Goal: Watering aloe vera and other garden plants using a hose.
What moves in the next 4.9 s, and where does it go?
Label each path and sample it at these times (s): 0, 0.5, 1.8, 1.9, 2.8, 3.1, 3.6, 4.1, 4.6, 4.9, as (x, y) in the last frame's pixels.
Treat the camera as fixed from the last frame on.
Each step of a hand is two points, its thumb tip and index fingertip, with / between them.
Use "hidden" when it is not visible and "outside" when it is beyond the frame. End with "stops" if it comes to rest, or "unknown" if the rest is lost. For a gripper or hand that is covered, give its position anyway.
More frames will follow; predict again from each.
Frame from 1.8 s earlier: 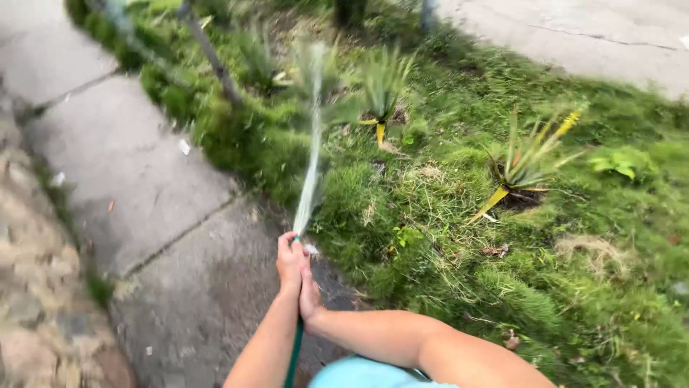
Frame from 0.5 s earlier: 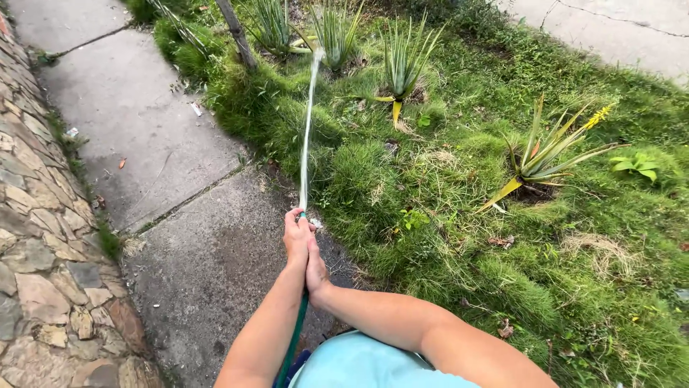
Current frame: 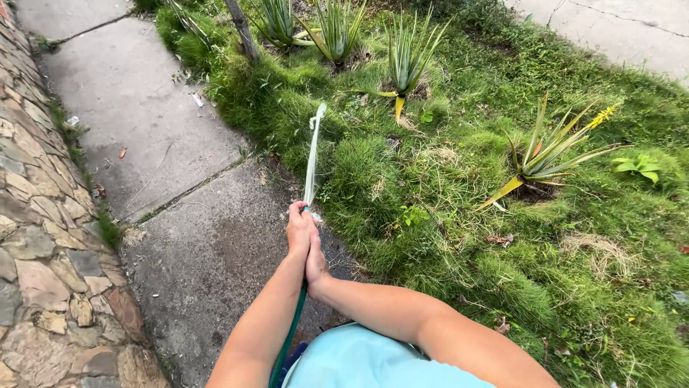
green garden hose: (299, 306) (301, 306) (298, 294) (297, 296) (298, 287) stops
right hand: (319, 230)/(300, 237) (320, 232)/(299, 238) (321, 229)/(293, 235) (320, 229)/(293, 238) (321, 232)/(292, 242) (319, 232)/(294, 242) (318, 231)/(294, 239) (316, 227)/(289, 239) stops

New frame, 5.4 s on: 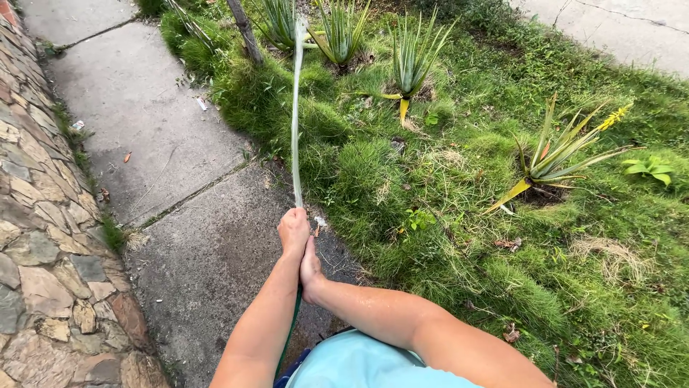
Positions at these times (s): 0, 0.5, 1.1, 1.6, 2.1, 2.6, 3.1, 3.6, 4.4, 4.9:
green garden hose: (297, 304) (297, 309) (299, 303) (298, 303) (299, 298) (301, 299) (301, 295) (300, 296) (307, 291) (305, 298)
left hand: (299, 209)/(306, 220) (299, 212)/(306, 222) (300, 209)/(308, 219) (302, 209)/(309, 220) (307, 211)/(313, 220) (312, 210)/(318, 220) (313, 209)/(318, 220) (312, 209)/(317, 220) (322, 214)/(327, 228) (329, 220)/(331, 231)

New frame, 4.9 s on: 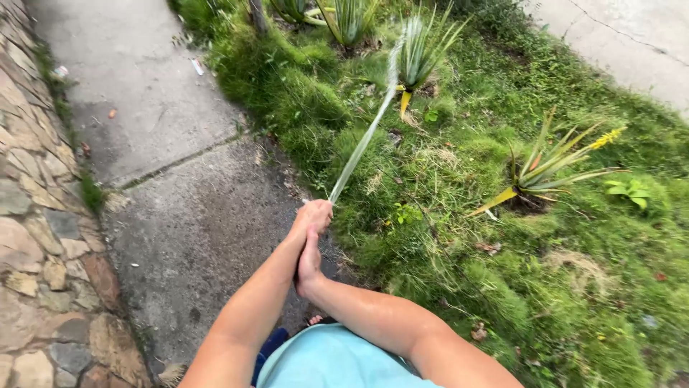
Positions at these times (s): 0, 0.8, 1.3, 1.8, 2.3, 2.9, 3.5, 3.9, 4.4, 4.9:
green garden hose: (295, 280) (295, 277) (291, 289) (287, 292) (284, 295) (283, 295) (277, 288) (275, 283) (276, 279) (276, 276)
left hand: (328, 205)/(328, 216) (318, 203)/(321, 214) (307, 202)/(312, 210) (293, 196)/(300, 205) (294, 198)/(301, 207) (290, 190)/(298, 199) (280, 183)/(288, 192) (276, 179)/(285, 190) (274, 177)/(283, 187) (271, 176)/(281, 185)
right hand: (317, 227)/(292, 235) (312, 226)/(289, 239) (302, 225)/(286, 236) (294, 224)/(282, 231) (293, 222)/(279, 236) (294, 221)/(280, 226) (284, 217)/(272, 218) (279, 214)/(267, 218) stops

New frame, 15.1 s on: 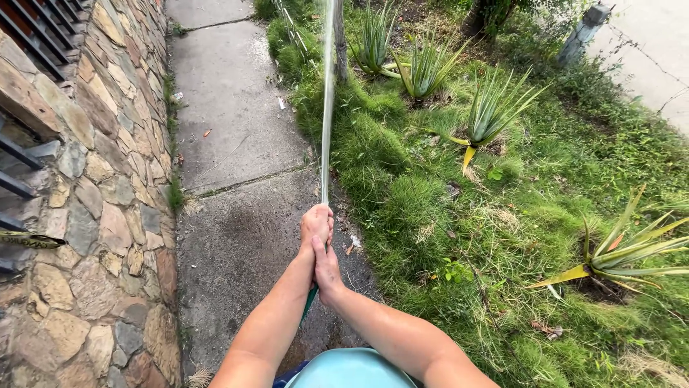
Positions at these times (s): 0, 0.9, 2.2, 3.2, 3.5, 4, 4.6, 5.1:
green garden hose: (311, 297) (312, 296) (317, 297) (322, 303) (329, 292) (335, 272) (337, 276) (339, 277)
left hand: (325, 205)/(330, 216) (326, 206)/(331, 217) (339, 211)/(343, 221) (355, 214)/(358, 227) (362, 199)/(365, 213) (368, 175)/(373, 185) stops
right hand: (318, 237)/(317, 237) (319, 237)/(319, 234) (328, 240)/(327, 237) (342, 246)/(342, 240) (349, 232)/(344, 228) (359, 201)/(347, 205) (362, 207)/(355, 208) (357, 208)/(351, 210)

